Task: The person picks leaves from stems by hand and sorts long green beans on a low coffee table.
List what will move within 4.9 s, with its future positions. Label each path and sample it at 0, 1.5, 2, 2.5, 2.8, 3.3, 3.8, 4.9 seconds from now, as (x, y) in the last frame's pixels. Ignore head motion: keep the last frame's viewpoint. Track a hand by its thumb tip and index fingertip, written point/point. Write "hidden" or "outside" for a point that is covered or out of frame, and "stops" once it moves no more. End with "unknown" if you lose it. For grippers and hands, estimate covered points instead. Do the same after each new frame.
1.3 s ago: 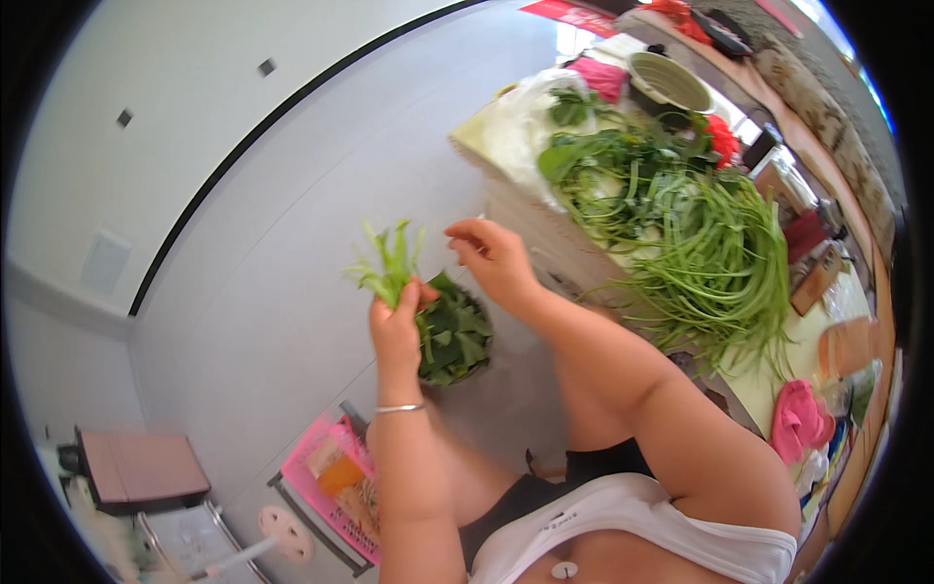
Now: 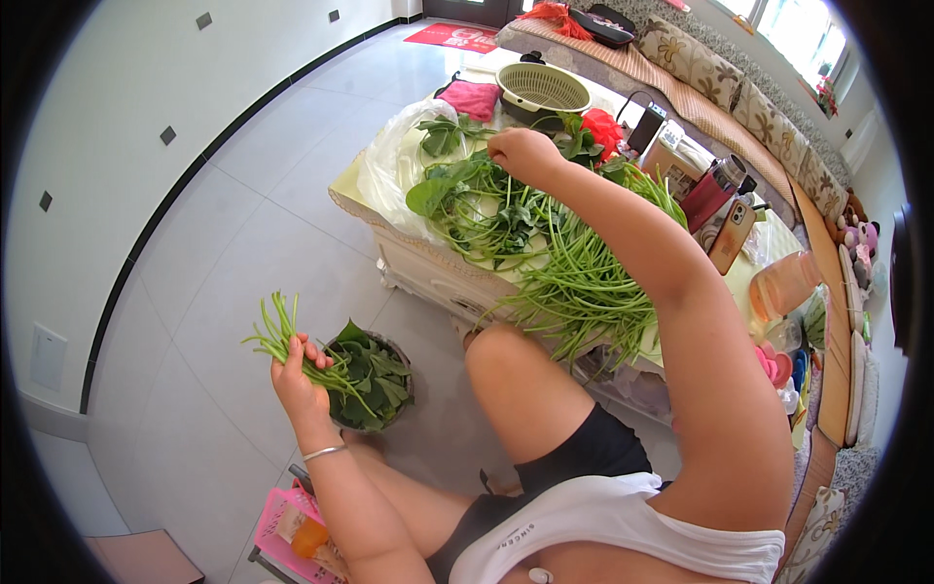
bunch of green stems: (296, 355) (303, 346) (304, 345) (267, 376) (261, 386) (244, 386) (254, 382) (268, 372)
leafy green stem: hidden (505, 93) (332, 347) (316, 365) (318, 362) hidden hidden hidden
left hand: (292, 336)/(301, 338) (306, 331)/(314, 329) (309, 335)/(315, 331) (252, 359)/(259, 355) (243, 371)/(251, 373) (244, 366)/(260, 372) (245, 364)/(253, 370) (258, 353)/(265, 359)
right hand: (495, 157)/(497, 156) (517, 112)/(509, 108) (330, 333)/(326, 334) (340, 357)/(337, 364) (359, 348)/(360, 351) (368, 318)/(365, 328) (354, 278)/(358, 280) (529, 147)/(523, 144)

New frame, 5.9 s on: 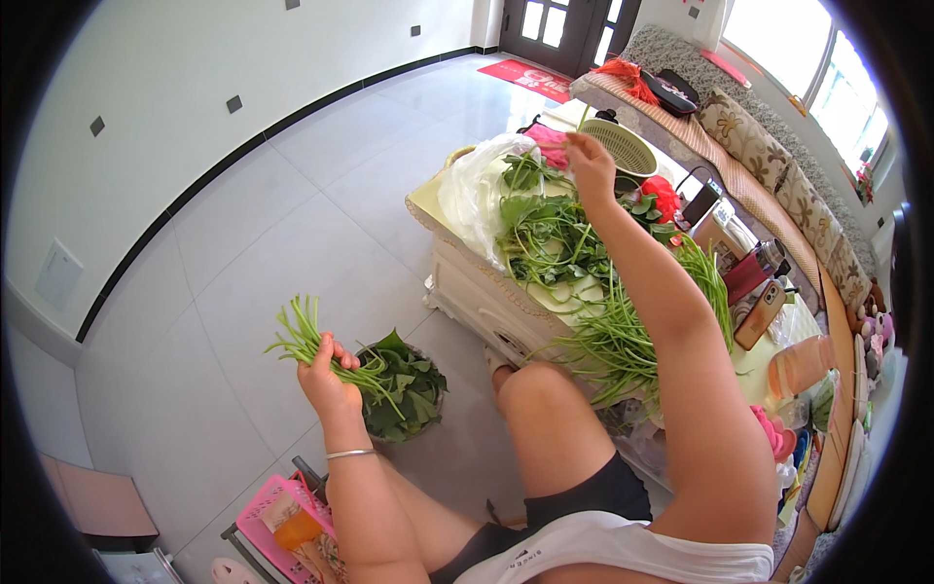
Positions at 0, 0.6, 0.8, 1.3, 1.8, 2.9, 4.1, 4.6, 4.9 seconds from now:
bunch of green stems: (321, 355) (345, 349) (346, 344) (338, 357) (345, 357) (286, 380) (322, 357) (341, 356) (347, 353)
long stem with a broad leaf: (572, 143) (419, 308) (436, 316) (402, 309) hidden hidden hidden hidden hidden
leafy green stem: hidden hidden hidden hidden hidden hidden (575, 100) (382, 338) (366, 349)
left hand: (324, 335)/(329, 339) (352, 334)/(356, 330) (354, 333)/(356, 325) (327, 337)/(333, 331) (337, 339)/(342, 339) (270, 360)/(279, 363) (321, 337)/(322, 337) (350, 341)/(355, 337) (358, 342)/(359, 333)
right hand: (567, 147)/(568, 139) (389, 310)/(385, 302) (376, 340)/(370, 329) (439, 298)/(436, 296) (466, 257)/(460, 260) (435, 277)/(435, 268) (563, 93)/(553, 84) (394, 352)/(380, 319) (384, 360)/(371, 321)

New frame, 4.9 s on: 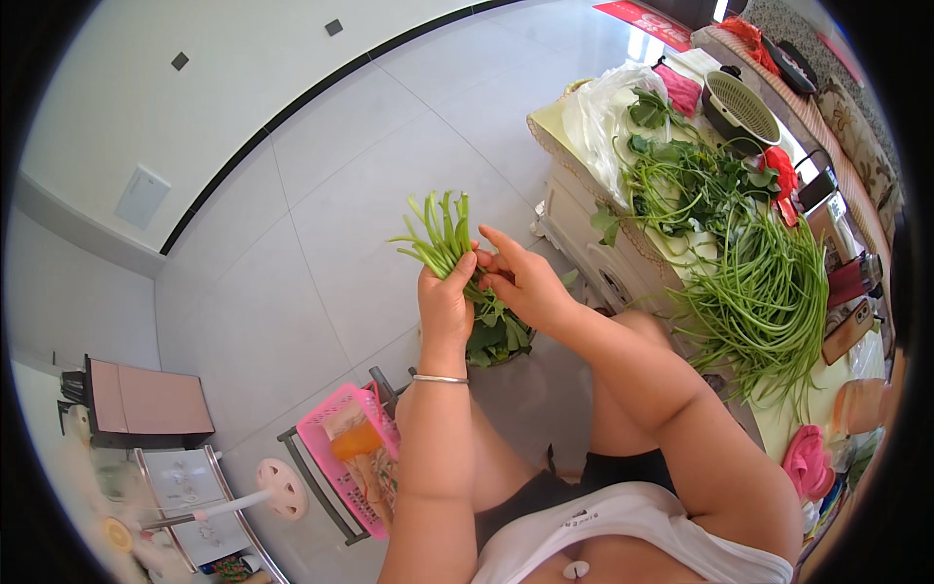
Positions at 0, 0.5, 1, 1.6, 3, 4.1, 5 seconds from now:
bunch of green stems: (454, 264) (463, 269) (450, 271) (436, 273) (384, 277) (386, 278) (405, 269)
left hand: (468, 253)/(470, 245) (487, 267)/(486, 263) (472, 266)/(472, 260) (447, 257)/(446, 252) (393, 259)/(395, 265) (385, 256)/(391, 260) (405, 248)/(406, 252)
right hand: (491, 277)/(484, 234) (528, 232)/(515, 217) (529, 241)/(526, 238) (537, 214)/(530, 223) (501, 239)/(496, 243) (564, 169)/(558, 173) (723, 149)/(719, 149)

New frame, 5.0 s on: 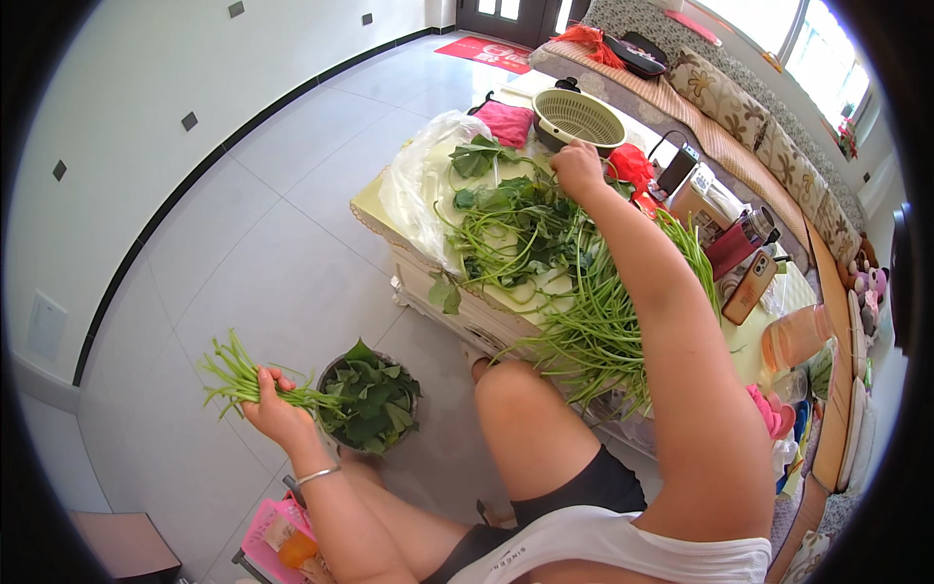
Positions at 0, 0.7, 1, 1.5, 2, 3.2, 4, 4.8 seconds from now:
bunch of green stems: (267, 390) (284, 385) (294, 385) (274, 395) (286, 399) (277, 400) (255, 414) (248, 414)
curved stem with lobed leaves: (537, 164) (590, 42) (348, 99) (370, 225) (391, 312) (312, 379) (305, 391) hidden
left hand: (262, 369)/(264, 373) (274, 364)/(274, 359) (281, 362)/(281, 361) (259, 374)/(262, 368) (282, 380)/(283, 368) (264, 386)/(263, 373) (237, 402)/(236, 389) (249, 402)/(246, 390)
right hand: (562, 168)/(558, 170) (616, 49)/(617, 47) (436, 110)/(438, 95) (346, 395)/(335, 386) (394, 296)/(388, 283) (341, 382)/(323, 384) (344, 375)/(340, 371) (379, 282)/(374, 284)

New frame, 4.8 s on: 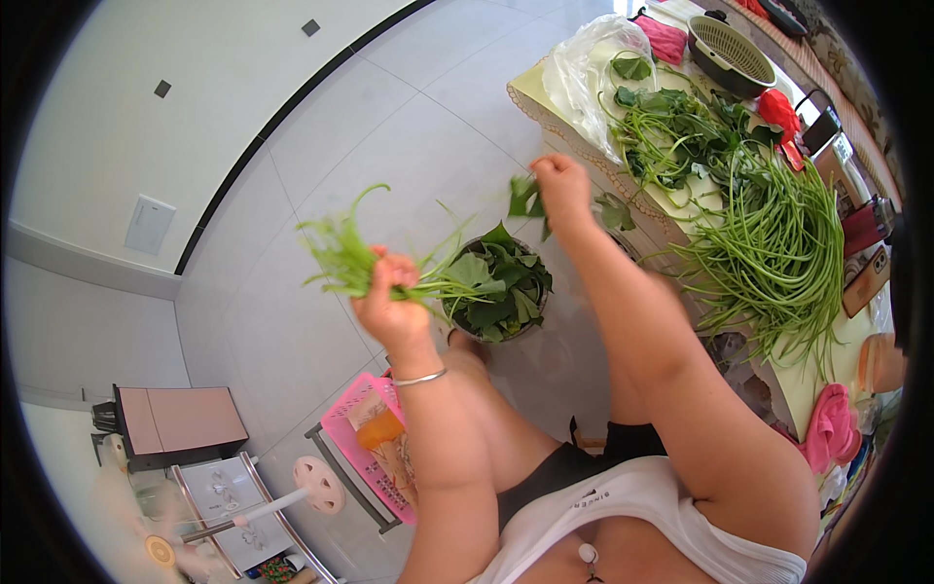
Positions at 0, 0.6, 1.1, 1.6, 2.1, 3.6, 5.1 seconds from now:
bunch of green stems: (375, 274) (345, 299) (325, 324) (318, 332) (350, 295) (408, 255) (404, 263)
tangled pile of leafy stems: (682, 136) (682, 136) (682, 136) (682, 136) (682, 136) (688, 124) (698, 97)
left hand: (380, 262)/(378, 250) (318, 295)/(319, 292) (300, 318)/(302, 316) (299, 323)/(304, 321) (345, 277)/(347, 270) (394, 232)/(397, 231) (391, 239)/(394, 236)
right hand: (533, 163)/(527, 165) (466, 305)/(448, 301) (472, 289)/(471, 287) (502, 221)/(495, 229) (484, 277)/(478, 265) (687, 86)/(680, 80) (706, 62)/(710, 69)

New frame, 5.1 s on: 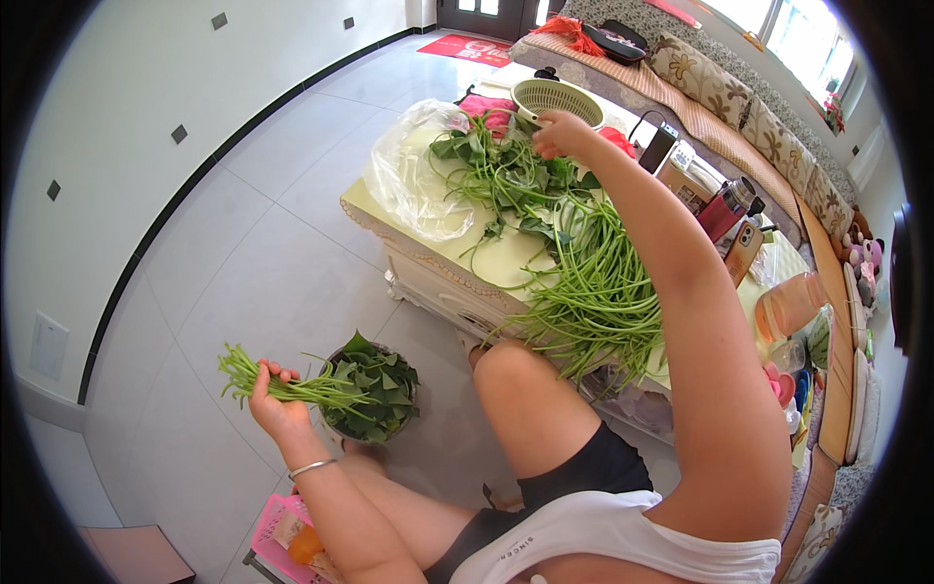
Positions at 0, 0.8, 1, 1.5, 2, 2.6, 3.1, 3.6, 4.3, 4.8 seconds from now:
bunch of green stems: (277, 385) (281, 384) (282, 384) (289, 377) stops
bare green stem: hidden (532, 181) (545, 137) (486, 188) (617, 218) hidden hidden hidden hidden hidden
stem with a heart-shaped leaf: hidden hidden hidden hidden hidden hidden hidden (504, 124) (487, 93) outside
left hand: (260, 365)/(263, 361) (265, 361)/(267, 358) (265, 361)/(268, 357) (277, 359)/(279, 351) stops
right hand: (529, 128)/(534, 134) (546, 187)/(544, 181) (554, 145)/(540, 135) (485, 175)/(468, 152) (638, 215)/(628, 202) (564, 185)/(548, 189) (484, 174)/(482, 172) (513, 126)/(513, 133) (495, 87)/(504, 89) outside

